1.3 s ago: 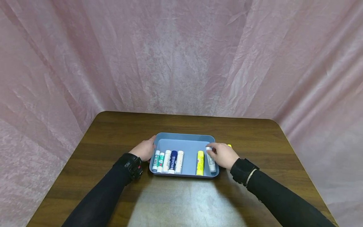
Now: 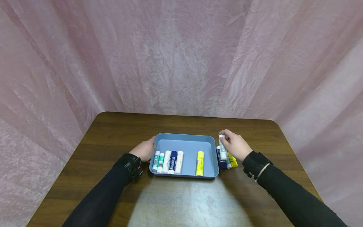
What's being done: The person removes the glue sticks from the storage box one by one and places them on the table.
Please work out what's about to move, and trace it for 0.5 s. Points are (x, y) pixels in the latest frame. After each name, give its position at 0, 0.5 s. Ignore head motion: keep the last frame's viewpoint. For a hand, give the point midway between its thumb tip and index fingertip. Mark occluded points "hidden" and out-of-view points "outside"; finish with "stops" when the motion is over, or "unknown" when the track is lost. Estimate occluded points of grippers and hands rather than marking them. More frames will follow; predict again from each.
white glue stick: (223, 147) (233, 146)
right hand: (218, 137) (228, 135)

